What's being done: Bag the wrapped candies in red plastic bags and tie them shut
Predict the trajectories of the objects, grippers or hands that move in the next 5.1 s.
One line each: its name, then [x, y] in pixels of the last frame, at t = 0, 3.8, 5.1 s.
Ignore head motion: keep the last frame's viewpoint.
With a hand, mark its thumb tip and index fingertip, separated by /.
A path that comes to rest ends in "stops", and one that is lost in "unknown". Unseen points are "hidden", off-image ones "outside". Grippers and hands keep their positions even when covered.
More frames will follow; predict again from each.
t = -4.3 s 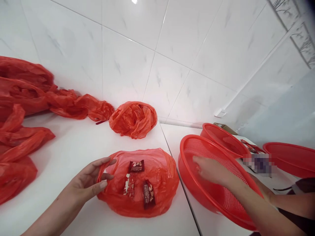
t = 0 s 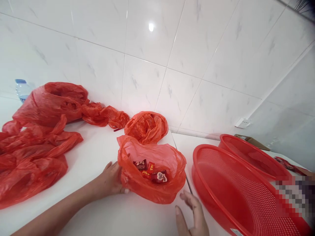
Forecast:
red plastic bag: [152, 170] [127, 165] [138, 166]
left hand: [132, 187]/[134, 158] [110, 143]/[107, 141] unknown

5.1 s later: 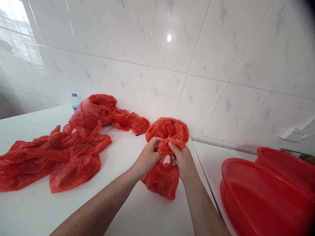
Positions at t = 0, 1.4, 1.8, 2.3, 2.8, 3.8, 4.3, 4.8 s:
red plastic bag: [162, 173] [162, 174] [160, 178] [164, 179] [133, 162] [77, 143] stops
right hand: [169, 141]/[168, 146] [174, 150]/[169, 147] [187, 160]/[187, 153] [179, 167]/[176, 169] [179, 171]/[176, 170] [178, 170]/[175, 169] [179, 166]/[175, 168] [172, 166]/[170, 170]

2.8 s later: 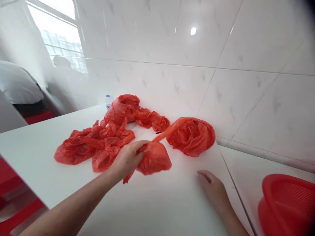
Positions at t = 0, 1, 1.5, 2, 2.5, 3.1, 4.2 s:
red plastic bag: [154, 158] [110, 135] stops
red plastic bag: hidden hidden hidden [181, 148] [174, 165] [178, 171] [186, 168]
left hand: [143, 152]/[153, 144] [143, 150]/[146, 143] [193, 141]/[186, 133] [174, 154]/[171, 148] [171, 165]/[171, 167] [172, 163]/[173, 173] [156, 163]/[159, 143]
right hand: [201, 175]/[198, 174] [200, 174]/[197, 172] [201, 170]/[197, 171] [193, 169]/[191, 172] [195, 161]/[194, 160] [189, 186]/[194, 171] [236, 191]/[234, 188]

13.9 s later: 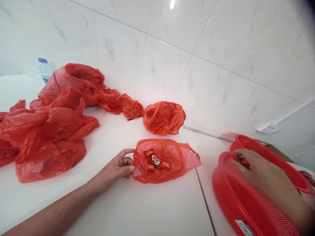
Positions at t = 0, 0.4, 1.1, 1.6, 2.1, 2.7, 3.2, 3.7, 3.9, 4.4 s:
red plastic bag: [162, 161] [157, 162] [162, 157] [175, 150] [169, 152] [168, 161] [165, 159] [163, 160] [164, 160] [167, 161]
handful of wrapped candies: [242, 160] [172, 157] [165, 159] hidden hidden hidden hidden hidden hidden hidden
left hand: [135, 166]/[136, 152] [135, 166]/[135, 152] [137, 140]/[134, 133] [168, 101]/[163, 84] [154, 108]/[160, 105] [175, 145]/[184, 137] [164, 134]/[166, 139] [163, 140]/[163, 145] [164, 139]/[163, 144] [160, 137]/[160, 142]
right hand: [235, 160]/[236, 160] [172, 159]/[172, 146] [188, 151]/[188, 158] [228, 127]/[223, 132] [222, 123]/[204, 130] [173, 132]/[176, 148] [191, 129]/[172, 137] [174, 140]/[169, 134] [177, 137]/[168, 131] [181, 132]/[176, 141]

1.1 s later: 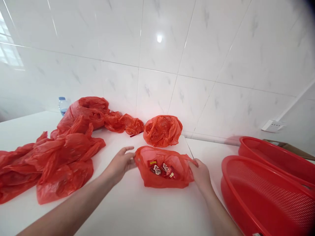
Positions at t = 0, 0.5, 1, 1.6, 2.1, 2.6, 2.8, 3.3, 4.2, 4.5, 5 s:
red plastic bag: [164, 168] [169, 157] [162, 159] [161, 167] [161, 166] [161, 168] [161, 168] [163, 168] [162, 167] [165, 167] [169, 166]
left hand: [138, 153]/[135, 148] [156, 116]/[151, 104] [146, 123]/[150, 120] [165, 151]/[170, 144] [158, 144]/[161, 148] [159, 150]/[159, 154] [160, 149]/[160, 153] [156, 148]/[157, 152] [160, 148]/[160, 153] [137, 172]/[137, 177] [165, 183]/[168, 152]
right hand: [189, 159]/[191, 167] [214, 131]/[212, 135] [206, 128]/[192, 135] [164, 141]/[170, 155] [180, 137]/[166, 146] [170, 148]/[164, 144] [170, 146]/[163, 141] [171, 140]/[170, 149] [172, 141]/[167, 139] [184, 149]/[180, 146] unknown

